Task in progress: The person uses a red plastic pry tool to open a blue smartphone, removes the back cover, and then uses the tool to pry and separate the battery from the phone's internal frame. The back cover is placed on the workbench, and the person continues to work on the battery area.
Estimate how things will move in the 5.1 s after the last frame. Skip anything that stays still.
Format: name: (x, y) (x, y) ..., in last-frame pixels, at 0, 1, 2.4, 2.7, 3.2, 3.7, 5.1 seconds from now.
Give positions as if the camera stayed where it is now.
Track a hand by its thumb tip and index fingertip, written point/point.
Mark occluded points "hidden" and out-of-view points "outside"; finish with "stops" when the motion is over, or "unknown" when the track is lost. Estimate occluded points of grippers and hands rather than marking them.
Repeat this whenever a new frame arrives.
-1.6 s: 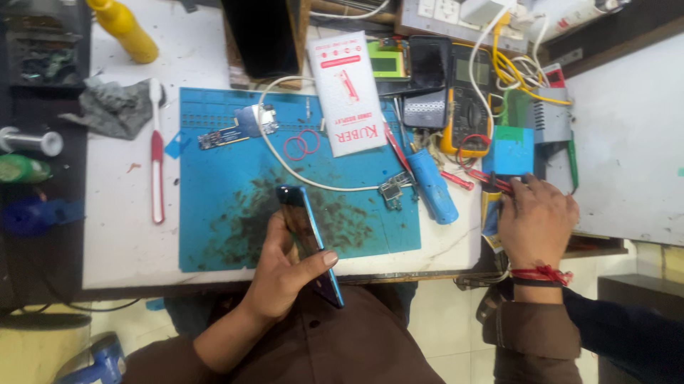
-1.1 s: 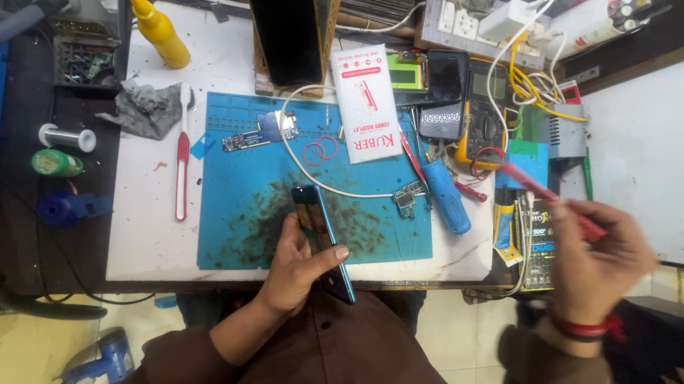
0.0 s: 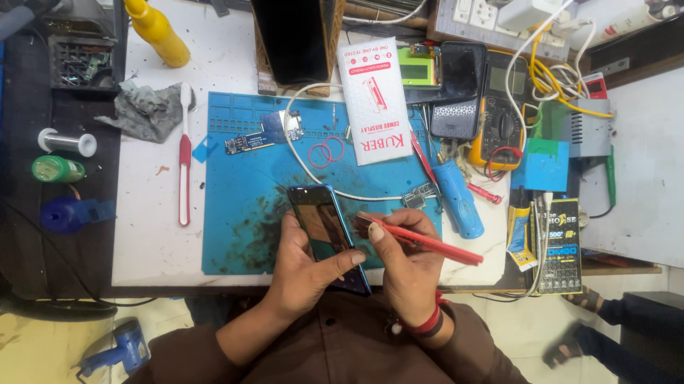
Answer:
blue smartphone: (329, 239) (323, 222) (342, 260) (343, 264) (350, 259) (353, 263) (322, 214)
red utility knife: (422, 239) (392, 262) (426, 131) stops
left hand: (358, 254)/(328, 208) (359, 227)/(318, 199) (363, 279)/(347, 219) (371, 286)/(346, 222) (374, 302)/(346, 224) (372, 299)/(351, 221) (343, 224)/(318, 183)
right hand: (377, 231)/(388, 219) (356, 223)/(362, 215) (366, 238)/(365, 193) (370, 240)/(366, 195) (389, 231)/(379, 219) (391, 228)/(396, 209) (362, 270)/(370, 235)

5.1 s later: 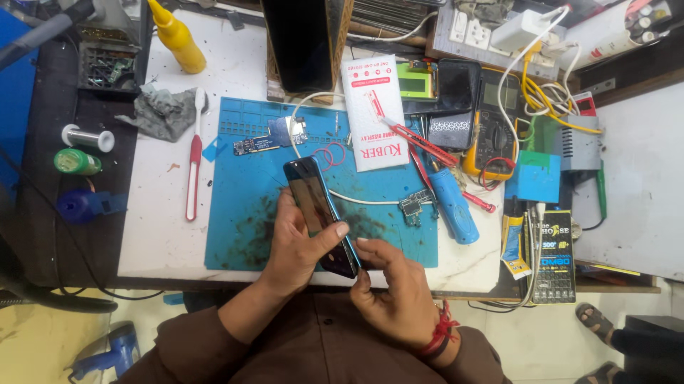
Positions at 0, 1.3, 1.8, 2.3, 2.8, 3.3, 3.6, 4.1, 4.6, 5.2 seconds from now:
blue smartphone: (322, 218) (338, 253) (339, 256) (351, 292) (360, 301) (366, 305) (364, 312) (359, 305) (362, 302) (359, 298)
left hand: (342, 228)/(319, 188) (360, 288)/(341, 220) (360, 288)/(342, 227) (349, 315)/(380, 260) (361, 324)/(384, 283) (363, 341)/(389, 286) (350, 342)/(394, 294) (345, 333)/(390, 291) (354, 329)/(389, 289) (353, 319)/(387, 288)
right hand: (360, 273)/(368, 238) (364, 252)/(370, 198) (366, 258)/(369, 211) (384, 243)/(389, 229) (408, 261)/(397, 246) (403, 274)/(401, 253) (404, 282)/(405, 260) (402, 250)/(401, 248) (419, 244)/(403, 245) (408, 244)/(395, 241)

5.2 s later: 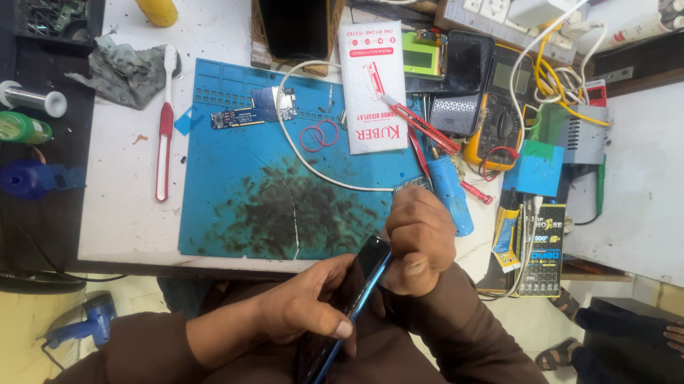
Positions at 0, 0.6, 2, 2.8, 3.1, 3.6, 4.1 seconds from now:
blue smartphone: (351, 304) (352, 301) (341, 309) (329, 247) (290, 224) (276, 248) (298, 258)
left hand: (343, 327)/(380, 287) (347, 319)/(375, 287) (345, 320)/(376, 275) (350, 296)/(336, 230) (312, 249)/(286, 199) (209, 209)/(304, 204) (230, 207)/(331, 214)
right hand: (410, 253)/(393, 242) (365, 291)/(374, 254) (358, 307)/(368, 257) (397, 252)/(384, 247) (324, 264)/(325, 241) (329, 253)/(325, 246) (429, 202)/(435, 194)

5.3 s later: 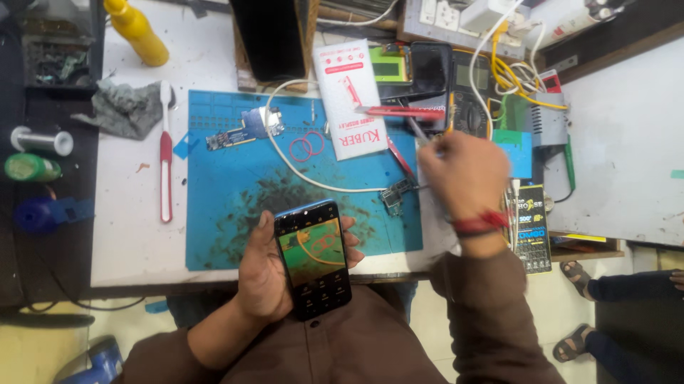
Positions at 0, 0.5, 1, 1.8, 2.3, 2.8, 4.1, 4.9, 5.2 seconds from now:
blue smartphone: (313, 259) (317, 266) (325, 266) (322, 273) (323, 277) (322, 276) (314, 272) (284, 284) (284, 283)
metal tweezers: (421, 135) (395, 180) (439, 209) (426, 253) (408, 214) (414, 180) (390, 191) (315, 138) (311, 127)
left hand: (262, 212)/(336, 214) (264, 218)/(344, 225) (272, 231)/(363, 247) (271, 235)/(355, 253) (275, 236)/(358, 255) (273, 230)/(352, 242) (337, 250)/(316, 205) (270, 241)/(307, 189) (259, 253)/(304, 192)
right hand: (428, 143)/(436, 146) (383, 171)/(387, 174) (414, 219)/(418, 203) (382, 244)/(394, 232) (379, 224)/(386, 214) (369, 207)/(371, 202) (336, 211)/(341, 207) (325, 166)/(334, 147) (325, 175)/(325, 172)

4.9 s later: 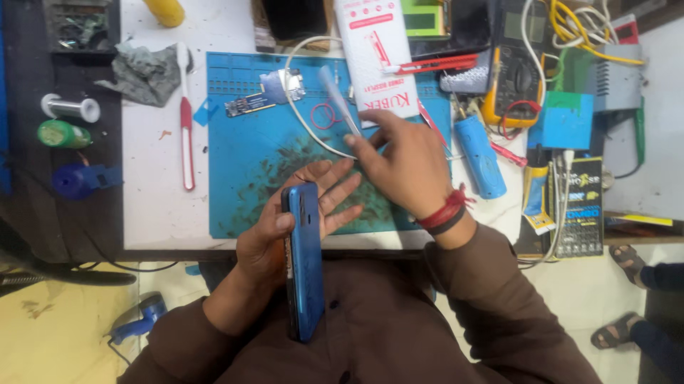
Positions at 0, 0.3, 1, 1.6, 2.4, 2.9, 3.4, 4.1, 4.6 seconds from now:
blue smartphone: (303, 261) (303, 260) (308, 266) (308, 258) (306, 256) (303, 250) (311, 198) (313, 194) (300, 180)
metal tweezers: (341, 105) (335, 92) stops
left hand: (288, 216)/(330, 161) (277, 228)/(328, 164) (284, 221)/(313, 194) (287, 205)/(307, 209) (285, 197)/(314, 207) (291, 220)/(326, 207) (328, 191)/(277, 122) (334, 197)/(274, 124) (348, 191)/(242, 130)
right hand: (351, 136)/(362, 115) (349, 146)/(350, 142) (276, 156)/(294, 184) (286, 140)/(304, 181) (303, 138)/(319, 178) (324, 130)/(316, 165) (335, 235)/(334, 182) (342, 226)/(334, 187) (338, 328)/(347, 293)

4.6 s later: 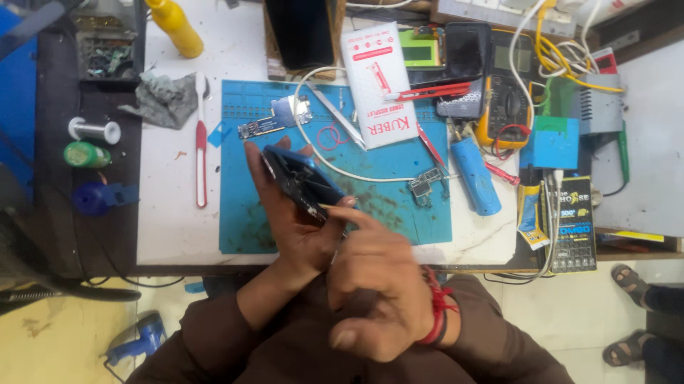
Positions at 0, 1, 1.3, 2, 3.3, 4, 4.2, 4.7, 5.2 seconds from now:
blue smartphone: (307, 194) (316, 198) (316, 199) (321, 204) (307, 226) (263, 219) (257, 216) (273, 205) (301, 203)
small SIM card tray: hidden hidden hidden hidden hidden (269, 163) (279, 145) (269, 147) (269, 147)
left hand: (351, 204)/(253, 148) (345, 204)/(260, 157) (364, 213)/(266, 160) (326, 191)/(263, 145) (243, 181)/(310, 168) (197, 177)/(267, 161) (189, 179)/(254, 157) (225, 174)/(268, 159) (253, 174)/(293, 155)
right hand: (342, 331)/(351, 300) (291, 352)/(298, 278) (283, 347)/(290, 277) (350, 241)/(367, 188) (326, 172)/(316, 162) (286, 154)/(267, 147) (291, 137)/(281, 132) (294, 257)/(301, 201) (320, 244)/(325, 200)

